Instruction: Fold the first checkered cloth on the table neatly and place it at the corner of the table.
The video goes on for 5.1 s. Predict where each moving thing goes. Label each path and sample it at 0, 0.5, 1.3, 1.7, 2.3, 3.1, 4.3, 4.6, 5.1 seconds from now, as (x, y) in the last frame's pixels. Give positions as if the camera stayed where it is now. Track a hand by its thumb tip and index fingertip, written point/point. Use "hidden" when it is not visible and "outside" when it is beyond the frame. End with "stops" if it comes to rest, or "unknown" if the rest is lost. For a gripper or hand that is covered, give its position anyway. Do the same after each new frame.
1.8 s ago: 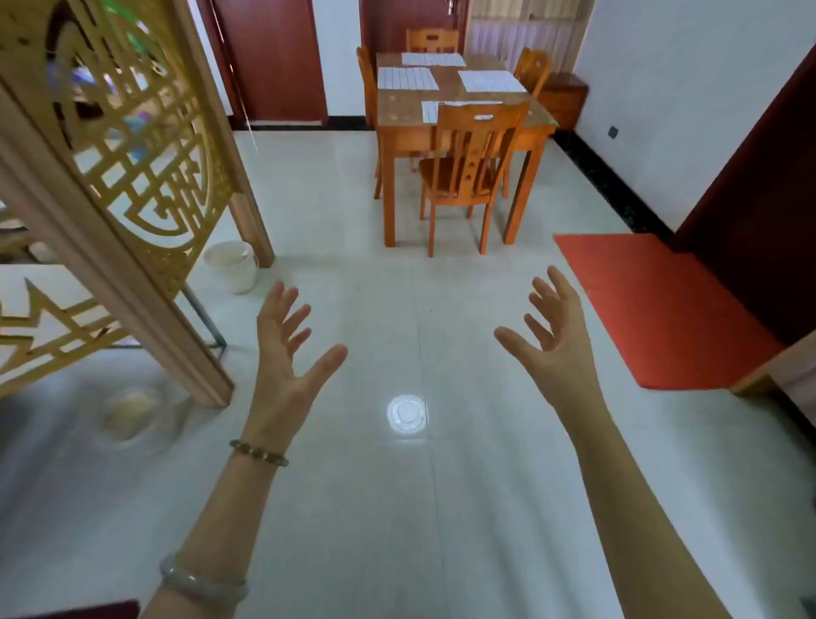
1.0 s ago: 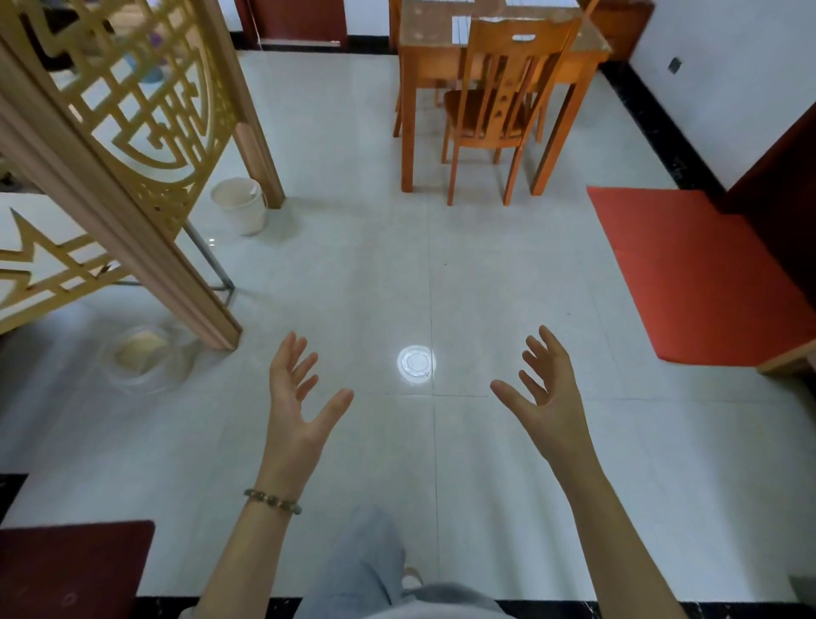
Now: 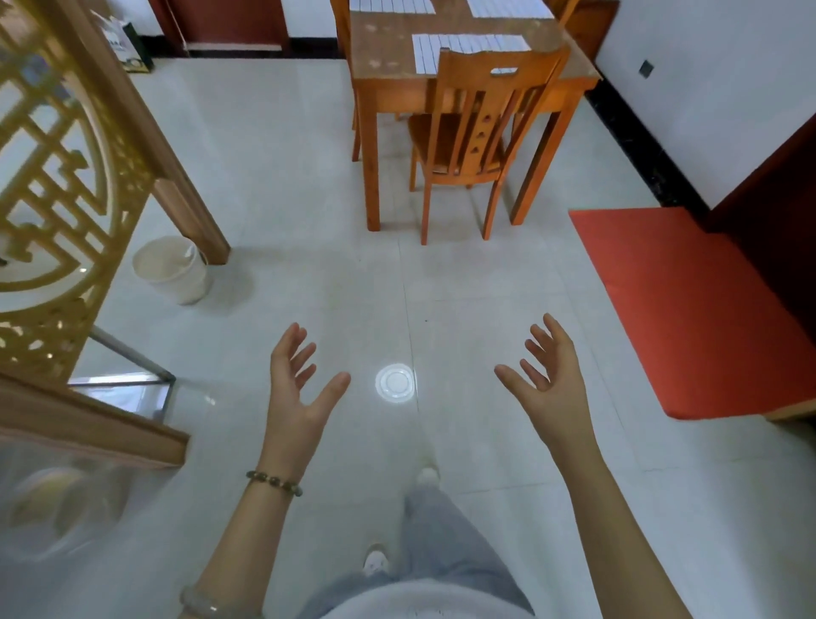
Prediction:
white checkered cloth: (472, 51) (472, 51) (472, 51) (472, 51) (472, 51) (472, 51) (470, 52) (465, 41) (472, 30)
left hand: (347, 372)/(303, 322) (423, 185)/(388, 157) (451, 40)/(428, 20) (462, 13)/outside outside (443, 17)/(423, 17) (419, 27)/(419, 30) (421, 2)/(419, 4) outside
right hand: (496, 366)/(540, 314) (513, 198)/(540, 163) (511, 60)/(536, 37) (512, 32)/(534, 12) outside (490, 18)/(493, 3) (474, 64)/(469, 48) (464, 63)/(459, 46) (482, 42)/(480, 35)

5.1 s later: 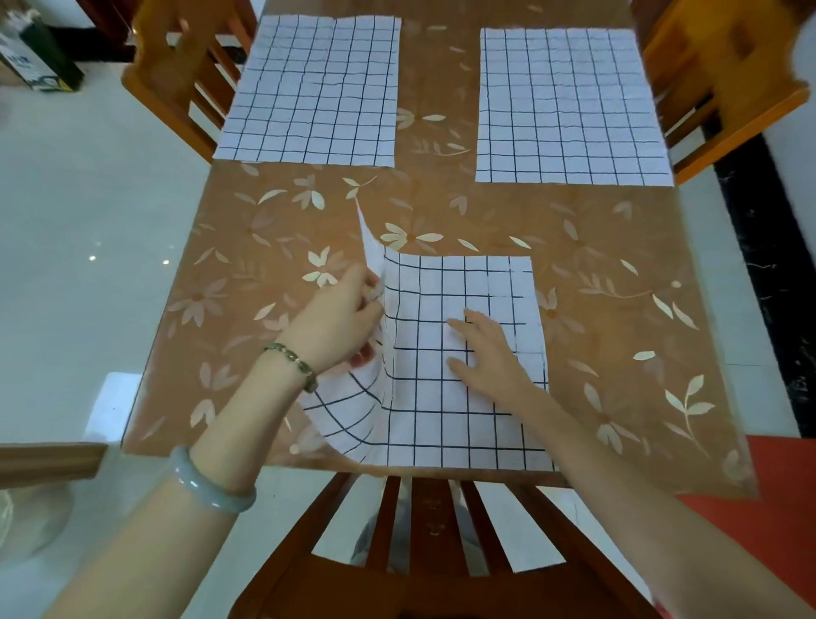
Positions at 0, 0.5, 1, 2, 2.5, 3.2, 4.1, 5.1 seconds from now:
white checkered cloth: (414, 357) (465, 351) (469, 356) (469, 360) (470, 361) (469, 358) (467, 363) (468, 366)
left hand: (374, 295)/(378, 289) (533, 336)/(513, 317) (435, 348)/(416, 311) (431, 356)/(412, 314) (431, 359)/(414, 313) (441, 431)/(428, 376) (438, 337)/(426, 313) (432, 300)/(417, 266)
right hand: (447, 357)/(450, 318) (528, 296)/(507, 315) (523, 342)/(551, 350) (527, 348)/(540, 357) (529, 358)/(540, 363) (441, 397)/(442, 364) (447, 331)/(450, 312) (466, 296)/(471, 272)

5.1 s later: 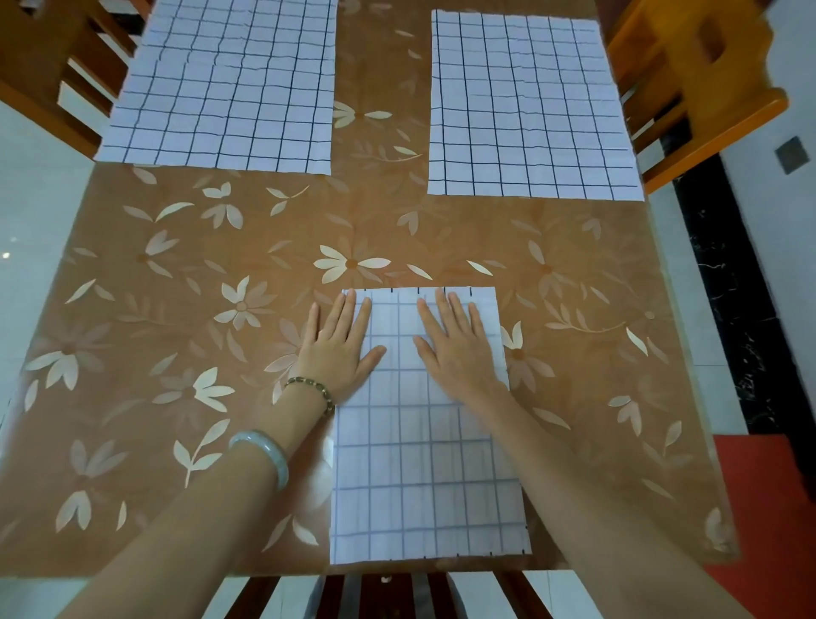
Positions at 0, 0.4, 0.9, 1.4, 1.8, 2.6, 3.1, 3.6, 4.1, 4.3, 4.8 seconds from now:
white checkered cloth: (425, 415) (425, 414) (425, 414) (409, 401) (421, 390) (418, 433) (418, 432) (419, 430) stops
left hand: (379, 342)/(361, 299) (350, 310)/(359, 299) (349, 297)/(343, 283) (329, 289)/(350, 289) (330, 294)/(331, 287) (327, 437)/(334, 461) (334, 476)/(333, 466) (339, 474)/(334, 462) (340, 516)/(361, 458) (370, 460)/(367, 441) (392, 435)/(376, 396)
right hand: (420, 336)/(426, 303) (476, 307)/(474, 291) (475, 303)/(480, 297) (482, 299)/(479, 296) (509, 300)/(510, 299) (506, 434)/(498, 439) (494, 457)/(494, 458) (494, 457)/(490, 459) (493, 457)/(489, 435) (491, 454)/(479, 430) (423, 417)/(417, 380)

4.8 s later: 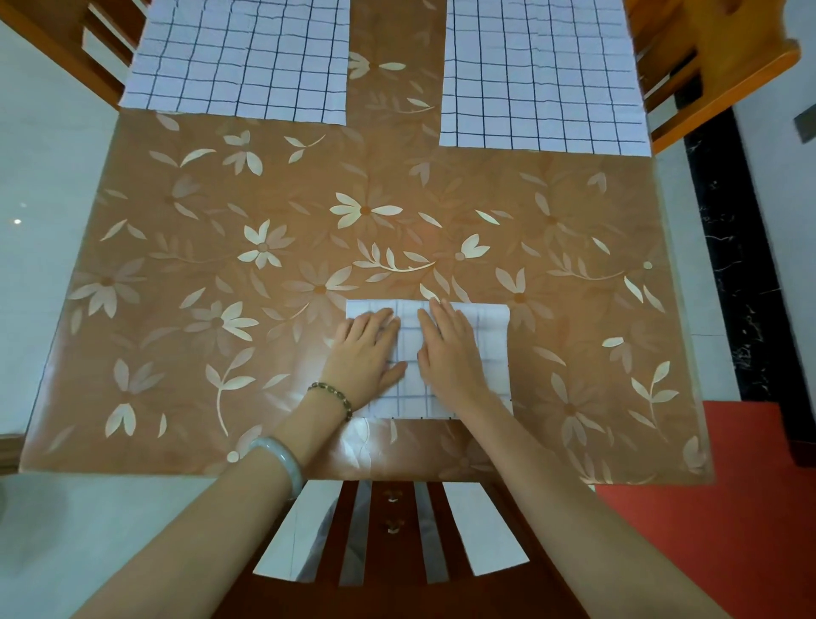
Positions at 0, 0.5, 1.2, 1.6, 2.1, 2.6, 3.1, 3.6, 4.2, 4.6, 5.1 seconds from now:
white checkered cloth: (427, 359) (428, 363) (426, 363) (427, 363) (426, 362) (427, 363) (444, 363) (471, 364) stops
left hand: (401, 365)/(387, 332) (407, 355)/(388, 314) (408, 367)/(387, 325) (390, 361)/(367, 317) (381, 361)/(338, 342) (363, 352)/(351, 359) (404, 345)/(390, 356) (485, 347)/(477, 353) (425, 305)/(435, 300) (423, 304)/(442, 308) (440, 306)/(432, 313)
right hand: (430, 352)/(425, 319) (408, 343)/(409, 317) (402, 345)/(402, 315) (476, 345)/(485, 315) (427, 352)/(424, 307) (421, 390)/(424, 307) (426, 399)/(425, 316) (501, 314)/(489, 326) (498, 333)/(502, 348) (497, 333)/(496, 346) (500, 336)/(508, 353)

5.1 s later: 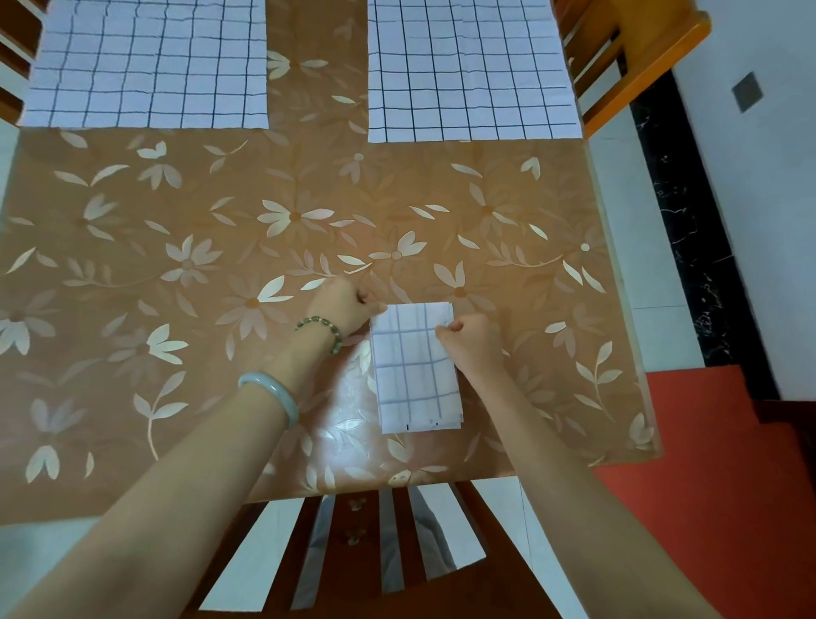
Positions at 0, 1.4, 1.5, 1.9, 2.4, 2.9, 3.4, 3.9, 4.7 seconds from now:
white checkered cloth: (416, 366) (415, 368) (416, 367) (417, 368) (416, 367) (417, 367) (417, 366) (424, 370) (154, 385)
left hand: (380, 308)/(372, 316) (410, 381)/(396, 324) (410, 388)/(395, 325) (404, 410)/(391, 348) (385, 425)/(390, 381) (412, 389)/(383, 313) (402, 327)/(387, 302) (411, 321)/(396, 332) (27, 443)/(49, 455)
right hand: (443, 333)/(450, 349) (425, 341)/(414, 309) (432, 338)/(416, 310) (407, 349)/(416, 309) (409, 350)/(411, 311) (410, 363)/(417, 319) (444, 391)/(451, 379) (440, 371)/(464, 320) (205, 379)/(202, 355)

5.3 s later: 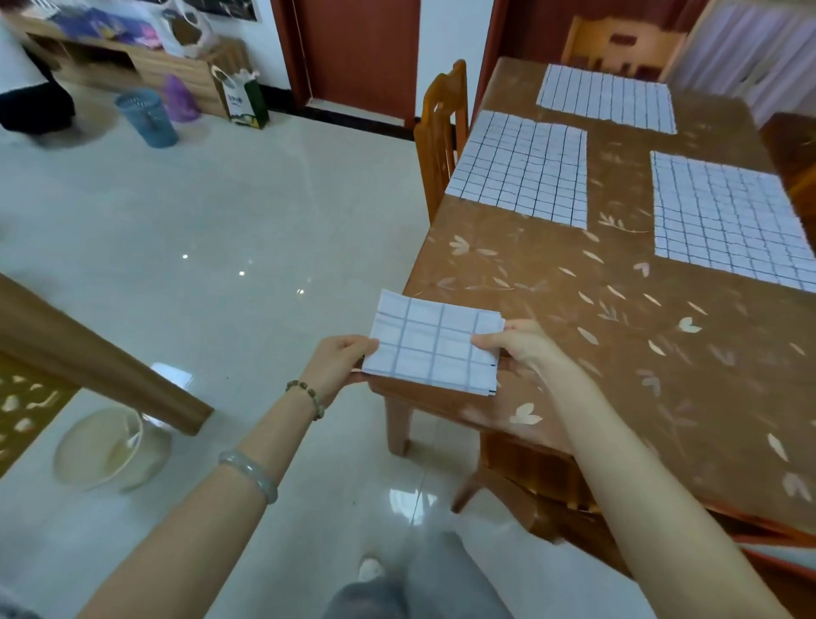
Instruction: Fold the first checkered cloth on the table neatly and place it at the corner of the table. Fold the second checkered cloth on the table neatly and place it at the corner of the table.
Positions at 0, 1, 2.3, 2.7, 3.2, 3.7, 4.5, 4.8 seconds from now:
white checkered cloth: (433, 343) (423, 369) (428, 370) (428, 370) (428, 370) hidden hidden hidden
left hand: (377, 345)/(381, 352) (381, 364)/(367, 359) (432, 292)/(444, 268) (543, 300)/(576, 230) outside outside outside outside
right hand: (470, 346)/(472, 335) (454, 368)/(464, 365) (463, 288)/(499, 252) (622, 355)/(754, 330) outside unknown

